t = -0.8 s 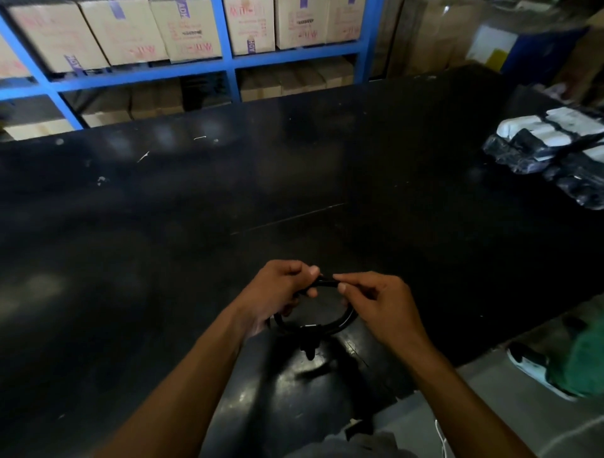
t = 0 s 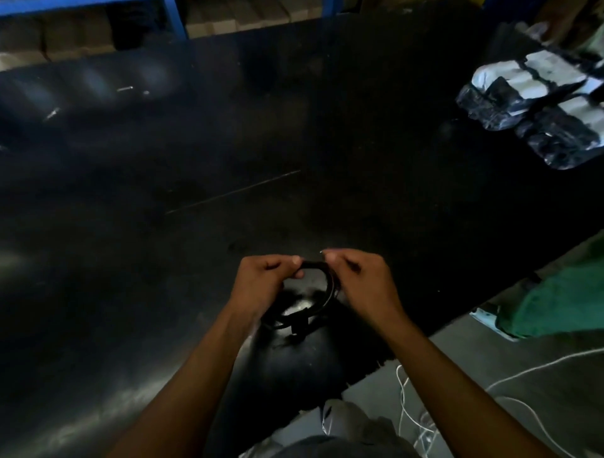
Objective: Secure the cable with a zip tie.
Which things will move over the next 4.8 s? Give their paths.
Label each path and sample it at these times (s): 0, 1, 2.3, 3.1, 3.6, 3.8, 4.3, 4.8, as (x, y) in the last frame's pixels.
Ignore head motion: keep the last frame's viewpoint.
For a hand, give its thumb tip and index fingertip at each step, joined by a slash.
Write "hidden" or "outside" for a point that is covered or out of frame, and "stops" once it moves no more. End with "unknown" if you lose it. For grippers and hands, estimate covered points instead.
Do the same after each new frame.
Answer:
coiled black cable: (300, 295) (244, 293) (210, 299) (211, 308) (217, 313) (218, 312) (223, 313) (223, 314)
black binder clip: hidden (312, 231) (243, 276) (216, 272) (228, 278) (232, 278) (232, 273) (238, 280)
left hand: (296, 258)/(305, 263) (232, 255)/(239, 264) (199, 257)/(207, 268) (209, 269)/(209, 277) (221, 286)/(219, 286) (224, 286)/(210, 282) (221, 279)/(233, 282) (228, 283)/(238, 286)
right hand: (331, 256)/(323, 252) (303, 243)/(306, 227) (249, 282)/(233, 271) (241, 276)/(229, 268) (237, 276)/(230, 275) (240, 277)/(233, 279) (238, 274)/(233, 268) (240, 273)/(232, 272)

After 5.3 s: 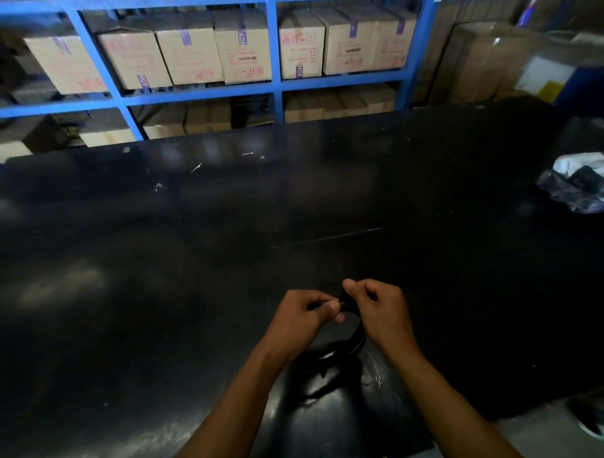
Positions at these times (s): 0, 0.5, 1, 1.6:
coiled black cable: (332, 334) (260, 319) (244, 277) (263, 221)
black binder clip: (347, 301) (263, 277) (250, 247) (269, 203)
left hand: (335, 302)/(344, 312) (246, 288)/(248, 303) (219, 267)/(233, 259) (243, 219)/(244, 215)
right hand: (347, 279)/(348, 303) (287, 307)/(282, 315) (266, 275)/(254, 275) (280, 220)/(273, 218)

